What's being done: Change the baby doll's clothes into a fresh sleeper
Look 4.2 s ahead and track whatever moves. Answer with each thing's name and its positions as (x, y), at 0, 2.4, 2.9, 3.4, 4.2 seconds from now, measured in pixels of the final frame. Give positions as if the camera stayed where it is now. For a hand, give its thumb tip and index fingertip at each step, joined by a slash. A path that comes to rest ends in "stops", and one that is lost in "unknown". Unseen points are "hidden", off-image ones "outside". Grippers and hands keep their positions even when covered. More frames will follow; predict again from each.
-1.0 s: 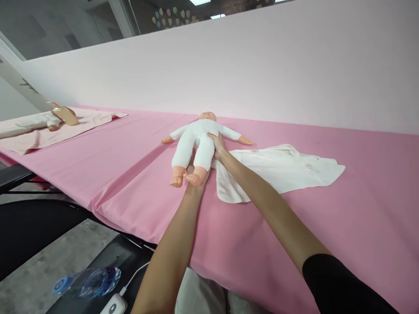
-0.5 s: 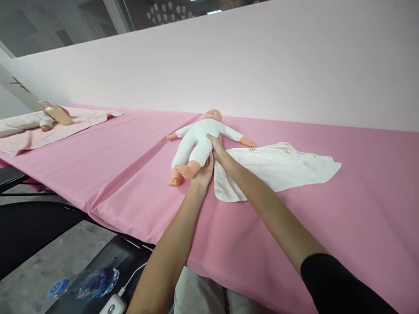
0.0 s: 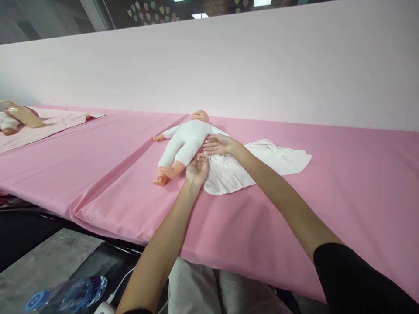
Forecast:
white baby garment with yellow print: (259, 163) outside outside outside hidden
left hand: (198, 160)/(196, 154) (289, 248)/(305, 245) unknown

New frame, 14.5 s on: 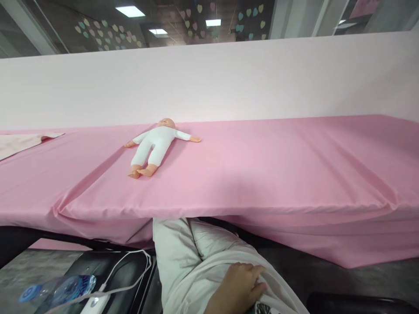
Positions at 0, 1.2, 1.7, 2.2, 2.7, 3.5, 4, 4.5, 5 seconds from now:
white baby top with green print: hidden hidden hidden (329, 154) (288, 168) (276, 158) (221, 129) (224, 141) (229, 145)
left hand: (266, 289)/(268, 275) (264, 288)/(267, 276) (263, 287)/(266, 275) (262, 284)/(265, 271) (262, 283)/(266, 270) (259, 277)/(269, 269) (226, 135)/(217, 127) (204, 144)/(204, 145) (202, 144)/(204, 151)

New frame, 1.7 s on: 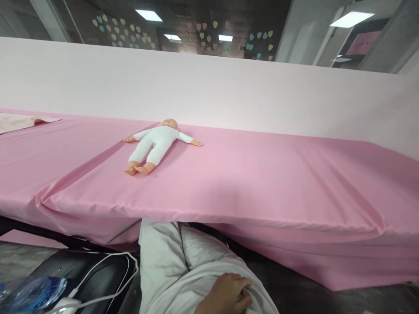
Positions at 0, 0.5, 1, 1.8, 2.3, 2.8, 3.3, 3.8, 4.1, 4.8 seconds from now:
white baby top with green print: hidden (323, 173) (284, 182) (273, 171) (225, 138) (226, 150) (230, 154) (228, 169) (227, 168) (220, 161)
left hand: (250, 305)/(254, 291) (250, 301)/(253, 287) (250, 301)/(254, 287) (248, 293)/(259, 285) (229, 144)/(221, 135) (205, 149)/(205, 150) (203, 149)/(204, 155) (201, 150)/(205, 153) (208, 153)/(210, 155) (198, 150)/(199, 148)

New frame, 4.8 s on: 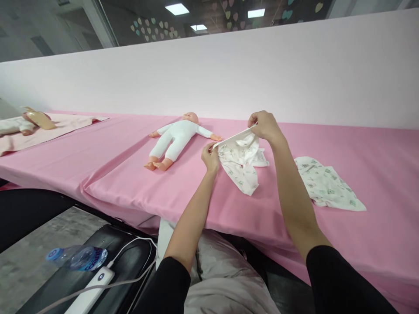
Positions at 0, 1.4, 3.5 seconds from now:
white baby top with green print: (241, 160) (230, 170) (236, 163)
left hand: (216, 146)/(217, 144) (197, 143)/(193, 148) (201, 133)/(201, 136)
right hand: (257, 130)/(247, 128) (260, 146)/(262, 148) unknown

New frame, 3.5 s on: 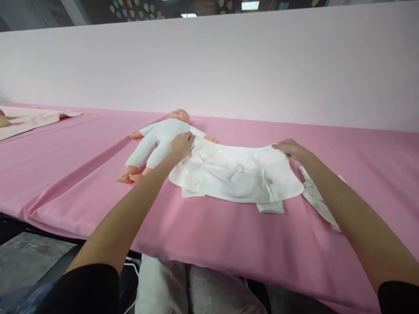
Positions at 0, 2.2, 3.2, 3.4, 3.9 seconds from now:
baby doll with white body: (164, 134) (169, 119) (233, 161) (234, 161) (236, 165)
white baby top with green print: (236, 174) (196, 173) stops
left hand: (193, 136)/(193, 139) (166, 118)/(166, 111) (227, 169)/(221, 151) (228, 170)/(222, 153) (226, 172)/(223, 160)

